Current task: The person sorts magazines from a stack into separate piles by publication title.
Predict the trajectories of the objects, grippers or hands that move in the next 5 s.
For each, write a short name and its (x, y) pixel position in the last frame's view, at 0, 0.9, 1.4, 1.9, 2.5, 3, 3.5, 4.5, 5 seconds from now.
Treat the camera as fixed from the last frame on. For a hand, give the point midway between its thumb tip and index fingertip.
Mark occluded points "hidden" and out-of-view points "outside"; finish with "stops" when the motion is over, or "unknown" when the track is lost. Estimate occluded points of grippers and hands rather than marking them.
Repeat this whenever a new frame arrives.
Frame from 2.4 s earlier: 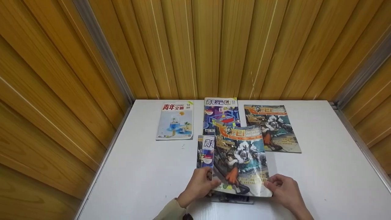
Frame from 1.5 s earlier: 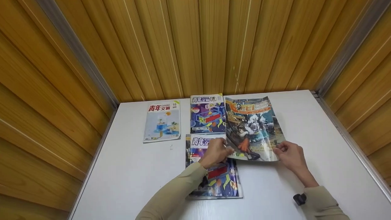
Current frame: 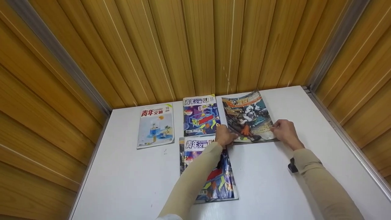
left hand: (238, 138) (237, 140) (230, 145) (218, 155) (195, 174) (184, 185) (188, 191) (195, 193) (201, 194)
right hand: (276, 131) (278, 134) (271, 139) (253, 158) (238, 181) (235, 188) (235, 186) (237, 188) (238, 185)

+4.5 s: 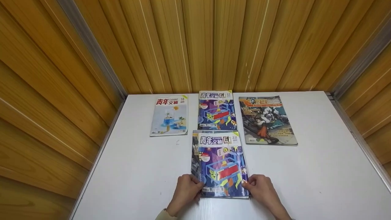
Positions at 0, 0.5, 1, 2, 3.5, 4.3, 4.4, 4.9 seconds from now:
purple illustrated magazine: (222, 164) (223, 163) (222, 160) (210, 152) (192, 120) (215, 109) stops
left hand: (205, 187) (211, 189) (209, 186) (197, 177) (179, 140) (202, 124) stops
right hand: (248, 187) (249, 185) (248, 183) (235, 172) (213, 138) (234, 123) stops

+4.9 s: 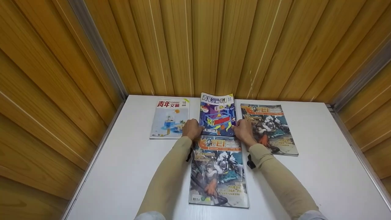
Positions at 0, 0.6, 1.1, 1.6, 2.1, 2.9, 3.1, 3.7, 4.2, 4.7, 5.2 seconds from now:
dark comic magazine with orange title: (218, 170) (218, 170) (218, 170) (218, 170) (218, 170) (219, 169) (219, 169) (221, 171) (224, 173) (228, 169) (230, 167)
left hand: (204, 130) (201, 130) (199, 147) (198, 175) (199, 184) (197, 183) (198, 183) (202, 187) (205, 189) (209, 187) (212, 186)
right hand: (238, 129) (241, 130) (247, 151) (248, 177) (246, 188) (246, 190) (246, 190) (248, 189) (250, 189) (254, 187) (257, 186)

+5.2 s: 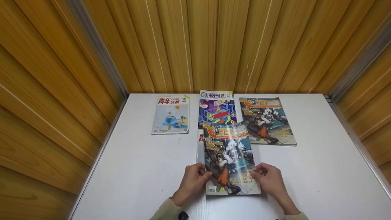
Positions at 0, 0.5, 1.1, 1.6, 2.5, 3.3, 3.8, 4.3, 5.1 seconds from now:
dark comic magazine with orange title: (230, 158) (237, 155) (241, 151) (248, 146) (263, 126) (266, 120) stops
left hand: (213, 176) (219, 171) (223, 166) (231, 158) (246, 141) (252, 133) (252, 131) (246, 133) (201, 163)
right hand: (256, 176) (262, 171) (266, 166) (274, 160) (290, 141) (292, 132) (294, 133) (287, 138) (245, 175)

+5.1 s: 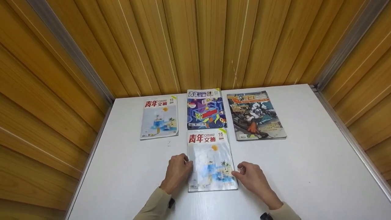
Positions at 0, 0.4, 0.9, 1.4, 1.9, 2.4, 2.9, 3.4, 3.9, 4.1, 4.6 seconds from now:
white magazine with red title: (211, 159) (211, 159) (211, 159) (210, 161) (209, 162) (210, 161) (211, 161) (212, 159) (213, 158) (213, 156) (210, 151)
left hand: (194, 164) (190, 176) (193, 177) (194, 179) (195, 179) (196, 179) (196, 180) (196, 178) (198, 178) (202, 177) (199, 169)

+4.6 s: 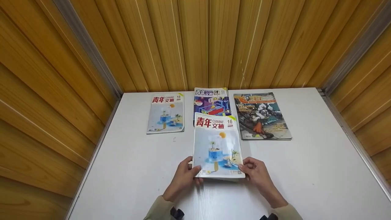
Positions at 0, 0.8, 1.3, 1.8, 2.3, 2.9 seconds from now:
white magazine with red title: (218, 145) (204, 130) (186, 124) (170, 114) (166, 115) (165, 114)
left hand: (204, 164) (190, 153) (174, 146) (159, 134) (155, 131) (154, 130)
right hand: (242, 167) (225, 155) (207, 144) (189, 132) (184, 131) (184, 130)

